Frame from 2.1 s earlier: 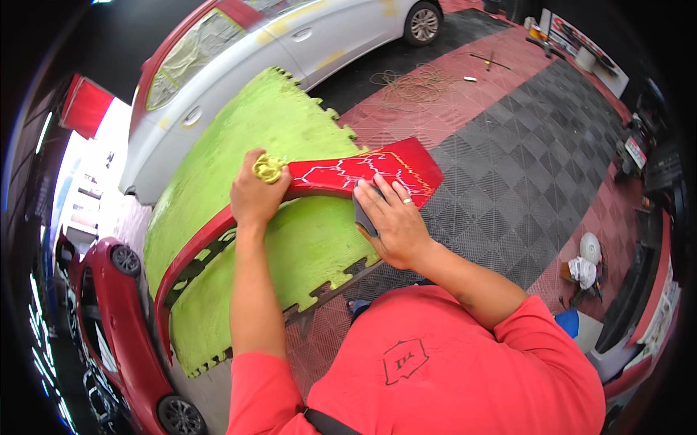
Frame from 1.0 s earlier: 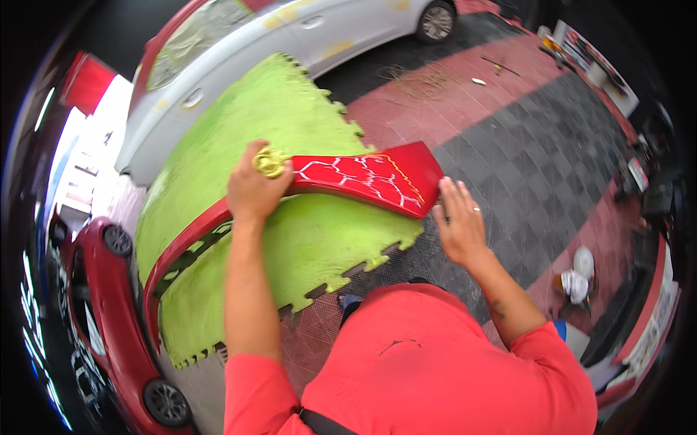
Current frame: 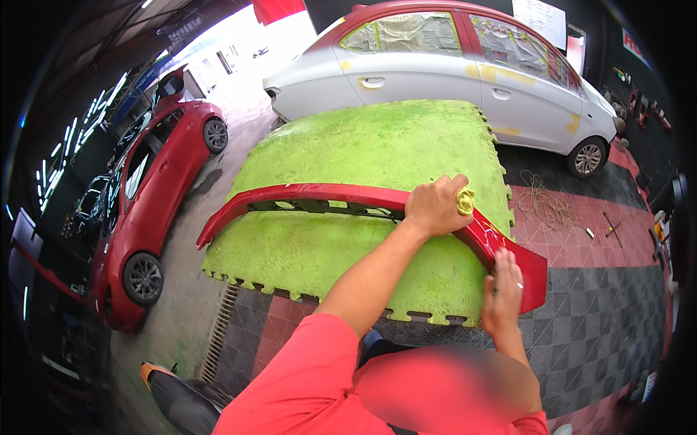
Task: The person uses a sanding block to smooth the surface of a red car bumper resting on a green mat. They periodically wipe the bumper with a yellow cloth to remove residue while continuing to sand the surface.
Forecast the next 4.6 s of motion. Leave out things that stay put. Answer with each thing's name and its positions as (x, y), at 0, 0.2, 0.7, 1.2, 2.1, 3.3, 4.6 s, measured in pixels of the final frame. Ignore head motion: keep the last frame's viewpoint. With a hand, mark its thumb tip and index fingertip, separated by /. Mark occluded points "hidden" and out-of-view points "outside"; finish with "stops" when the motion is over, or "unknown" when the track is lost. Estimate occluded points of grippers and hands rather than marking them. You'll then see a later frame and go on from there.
red car bumper: (351, 195) (346, 194) (349, 194) (349, 194) (353, 189) (326, 189) (251, 197)
yellow cloth: (465, 201) (461, 201) (511, 244) (542, 299) (295, 173) (193, 314) (192, 273)
dark sanding block with sandpaper: (493, 277) (485, 276) (559, 331) (556, 335) (533, 319) (408, 240) (204, 246)
left hand: (467, 213)/(463, 185) (464, 213)/(460, 185) (508, 248)/(507, 235) (536, 308)/(543, 300) (298, 183)/(295, 172) (179, 301)/(186, 304) (187, 266)/(194, 268)
right hand: (490, 278)/(501, 252) (479, 267)/(488, 241) (566, 330)/(562, 325) (566, 339)/(567, 332) (540, 326)/(539, 304) (399, 234)/(412, 222) (199, 247)/(204, 243)

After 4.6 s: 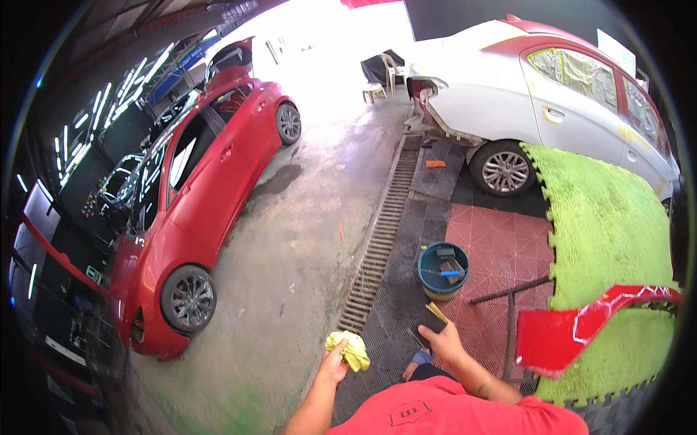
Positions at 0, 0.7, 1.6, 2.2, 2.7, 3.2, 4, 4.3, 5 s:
yellow cloth: (350, 349) (402, 260) (428, 270) (425, 251) (422, 231) (400, 239) (604, 248) (628, 272) hidden
dark sanding block with sandpaper: (428, 325) (482, 329) (444, 277) (445, 282) (449, 286) (454, 419) outside outside hidden
left hand: (340, 338)/(348, 338) (399, 254)/(404, 251) (424, 279)/(433, 267) (423, 283)/(424, 280) (425, 235)/(426, 231) (390, 224)/(403, 228) (608, 258)/(608, 239) (626, 283)/(629, 264) unknown
right hand: (420, 328)/(421, 317) (482, 324)/(485, 319) (439, 284)/(440, 283) (435, 286)/(437, 288) (448, 285)/(455, 285) (455, 417)/(463, 418) outside outside unknown

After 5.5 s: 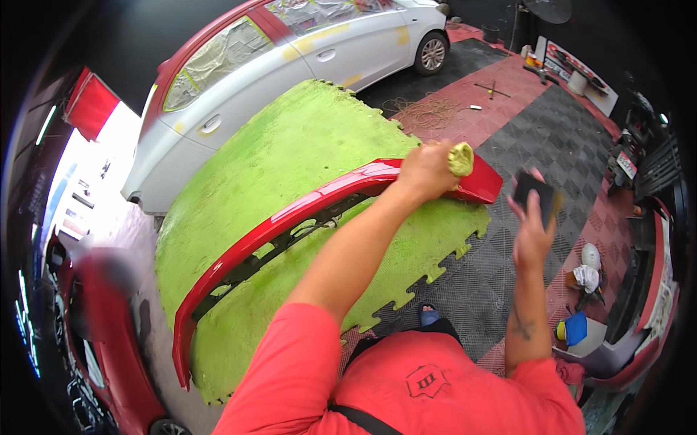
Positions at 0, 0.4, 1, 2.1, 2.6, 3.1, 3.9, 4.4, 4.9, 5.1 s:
red car bumper: (285, 220) (290, 215) (289, 216) (270, 229) (244, 231) stops
yellow cloth: (461, 160) (211, 240) (186, 281) (185, 287) (194, 253) (192, 257) stops
dark sanding block with sandpaper: (536, 197) (391, 194) (401, 180) (402, 174) (449, 142) (419, 148) (402, 151) (386, 161) (360, 176) (411, 154)
left hand: (451, 175)/(444, 155) (221, 245)/(210, 236) (192, 279)/(186, 274) (195, 282)/(193, 276) (205, 260)/(192, 260) stops
right hand: (532, 194)/(532, 176) (406, 196)/(384, 170) (412, 188)/(396, 164) (414, 180)/(403, 163) (435, 145)/(426, 132) (416, 152)/(407, 138) (403, 153)/(395, 140) (388, 168)/(381, 152) (362, 179)/(352, 163) (403, 158)/(397, 143)

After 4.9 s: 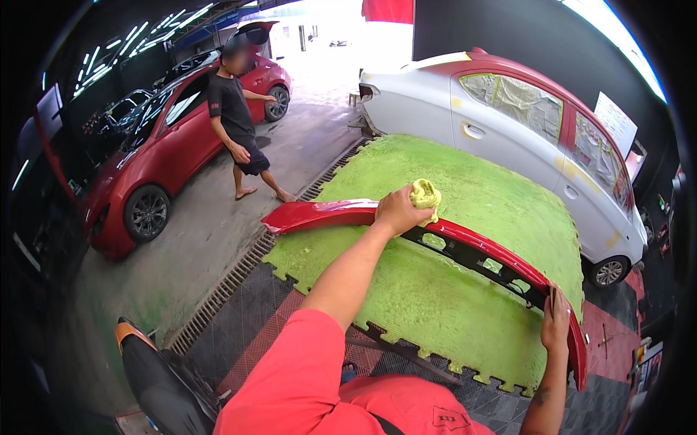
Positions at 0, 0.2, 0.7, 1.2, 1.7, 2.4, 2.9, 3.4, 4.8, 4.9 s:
dark sanding block with sandpaper: (551, 300) (574, 323) (570, 319) (567, 319) (533, 284) (522, 270) (516, 266) (533, 277) (520, 278) (549, 292)
right hand: (551, 303)/(556, 289) (570, 320)/(576, 308) (566, 317)/(572, 306) (570, 323)/(573, 308) (540, 297)/(545, 282) (531, 288)/(534, 269) (526, 284)/(530, 268) (535, 291)/(539, 277) (528, 289)/(530, 271) (547, 303)/(550, 285)

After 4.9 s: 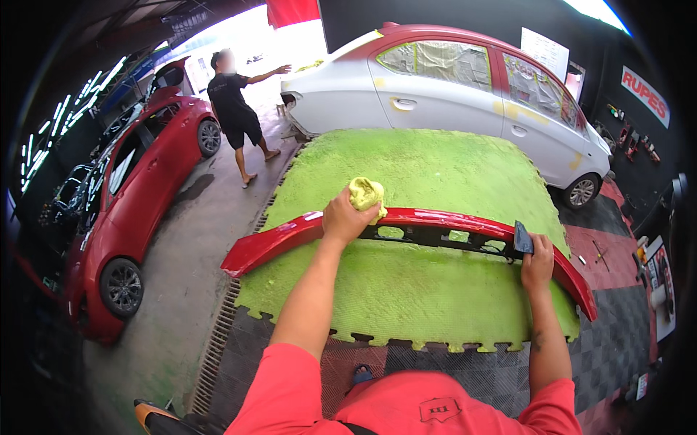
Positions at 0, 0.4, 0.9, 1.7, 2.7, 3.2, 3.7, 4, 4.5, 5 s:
red car bumper: (427, 217) (416, 218) (419, 217) (427, 215) (425, 214) (426, 214) (418, 215) (463, 223) (453, 220) (453, 220)
yellow cloth: (366, 195) (358, 197) (365, 195) (369, 194) (367, 195) (368, 193) (354, 197) (423, 202) (576, 266) (591, 259)
dark sanding block with sandpaper: (523, 238) (453, 231) (418, 219) (500, 236) (484, 224) (489, 227) (523, 238) (594, 285) (598, 366) (601, 353)
left hand: (378, 206)/(359, 193) (373, 205)/(356, 193) (378, 206)/(360, 191) (382, 206)/(363, 192) (380, 206)/(362, 190) (379, 205)/(360, 190) (370, 206)/(353, 194) (438, 217)/(421, 200) (572, 279)/(567, 264) (585, 270)/(590, 249)
right hand: (525, 249)/(522, 232) (475, 239)/(475, 223) (442, 233)/(440, 214) (511, 245)/(508, 225) (497, 235)/(497, 223) (500, 239)/(498, 223) (534, 251)/(533, 235) (591, 284)/(595, 279) (597, 368)/(602, 364) (609, 351)/(611, 337)

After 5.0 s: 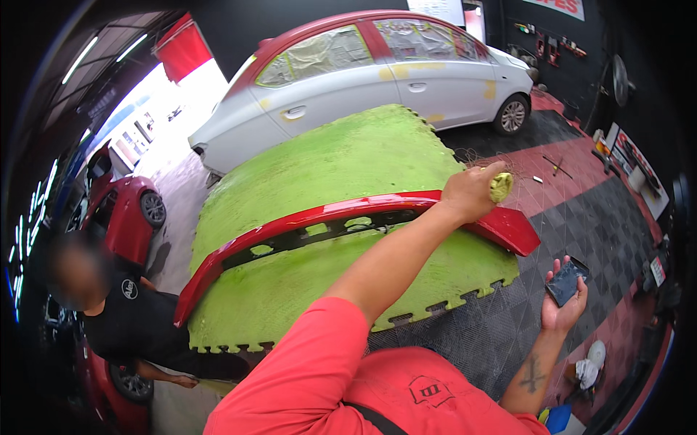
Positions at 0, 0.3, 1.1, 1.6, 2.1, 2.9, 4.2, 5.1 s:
red car bumper: (332, 211) (332, 211) (346, 206) (344, 206) (344, 206) (341, 208) (328, 209) (298, 221)
yellow cloth: (500, 187) (409, 190) (281, 206) (280, 207) (280, 207) (282, 207) (281, 213) (423, 189)
dark sanding block with sandpaper: (567, 282) (542, 255) (472, 215) (466, 213) (516, 241) (380, 208) (326, 222) (502, 192)
left hand: (497, 202)/(494, 177) (414, 205)/(399, 187) (295, 212)/(281, 206) (295, 213)/(282, 207) (294, 214)/(282, 206) (296, 215)/(283, 208) (297, 221)/(283, 210) (421, 208)/(410, 191)
right hand: (577, 277)/(576, 259) (559, 249)/(547, 230) (463, 226)/(471, 205) (457, 222)/(465, 202) (508, 253)/(512, 229) (372, 220)/(378, 199) (338, 229)/(329, 209) (500, 188)/(505, 182)

